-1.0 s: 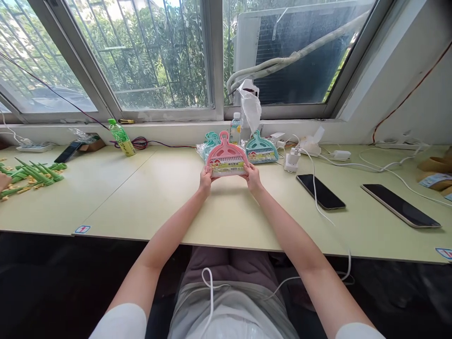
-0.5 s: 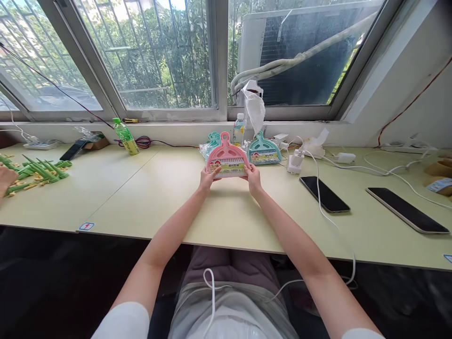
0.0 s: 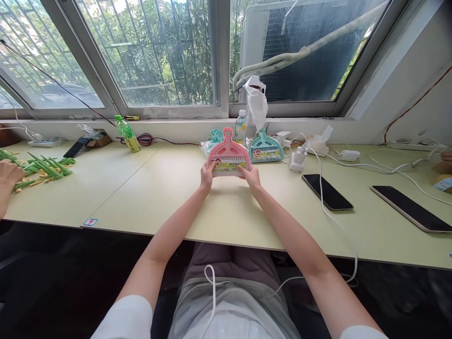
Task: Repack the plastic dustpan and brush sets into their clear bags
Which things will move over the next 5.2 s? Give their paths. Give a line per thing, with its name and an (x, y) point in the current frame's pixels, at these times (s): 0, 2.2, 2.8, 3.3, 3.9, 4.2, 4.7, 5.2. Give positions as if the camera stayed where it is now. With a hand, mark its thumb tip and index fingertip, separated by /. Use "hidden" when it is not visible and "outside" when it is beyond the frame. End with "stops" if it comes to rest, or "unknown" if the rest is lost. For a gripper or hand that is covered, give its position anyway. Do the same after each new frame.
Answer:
pink dustpan and brush sets: (229, 158) (190, 158) (190, 158) (193, 169) (194, 180) (189, 182) stops
left hand: (215, 161)/(215, 160) (191, 161)/(191, 160) (188, 165)/(188, 165) (193, 174)/(194, 175) (195, 185)/(194, 185) (195, 184)/(194, 186) (192, 193)/(188, 195) (192, 191)/(190, 192)
right hand: (238, 164)/(240, 164) (229, 174)/(224, 173) (228, 175)/(223, 175) (226, 178)/(220, 178) (208, 194)/(199, 191) (205, 193)/(197, 189) stops

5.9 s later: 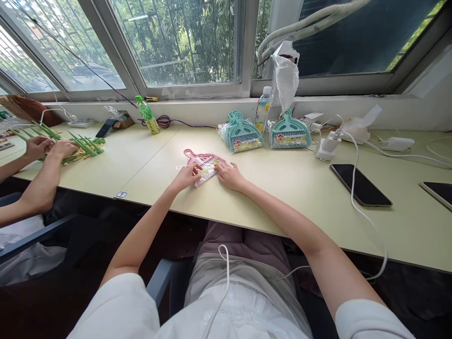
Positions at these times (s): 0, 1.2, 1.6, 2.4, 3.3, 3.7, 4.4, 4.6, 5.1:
pink dustpan and brush sets: (202, 168) (203, 165) (202, 163) (198, 163) (204, 155) (202, 147) (202, 140) stops
left hand: (202, 177)/(202, 171) (206, 176)/(210, 176) (211, 174)/(213, 172) (208, 173)/(210, 170) (207, 167)/(211, 161) (208, 158)/(209, 154) (210, 150)/(205, 145) (213, 151)/(208, 144) (216, 150)/(215, 145)
right hand: (219, 174)/(214, 170) (222, 173)/(219, 166) (217, 168)/(216, 168) (213, 170)/(211, 169) (222, 164)/(220, 163) (218, 167)/(215, 167) stops

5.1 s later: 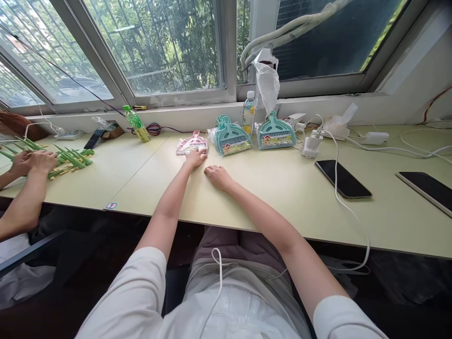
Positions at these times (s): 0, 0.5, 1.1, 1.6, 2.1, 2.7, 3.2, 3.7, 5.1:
left hand: (207, 155)/(206, 150) (198, 149)/(195, 146) unknown

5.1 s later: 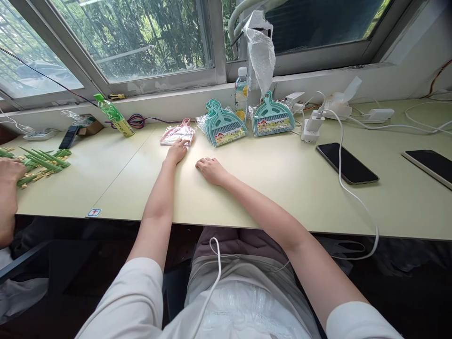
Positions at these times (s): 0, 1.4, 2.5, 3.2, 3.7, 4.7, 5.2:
left hand: (185, 147)/(190, 140) (185, 146)/(183, 137) (183, 144)/(184, 141) (175, 144)/(177, 141) (172, 148)/(171, 143) (167, 146)/(168, 141) unknown

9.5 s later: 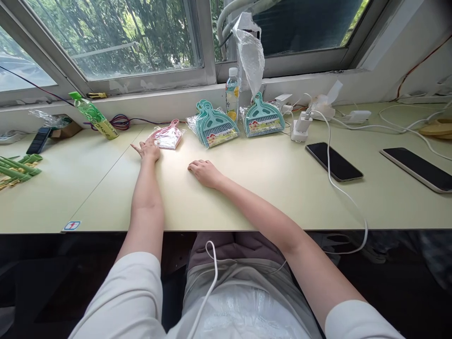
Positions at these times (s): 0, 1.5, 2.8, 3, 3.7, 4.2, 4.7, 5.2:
teal dustpan and brush set: (217, 128) (217, 128) (217, 128) (217, 128) (217, 138) (221, 147) (214, 128) (222, 133)
right hand: (194, 170)/(189, 171) (193, 170)/(189, 171) (210, 152)/(201, 151) (225, 142)/(221, 133) (228, 144)/(228, 137) (231, 152)/(228, 148) (234, 143)/(230, 151) (238, 134)/(236, 142)

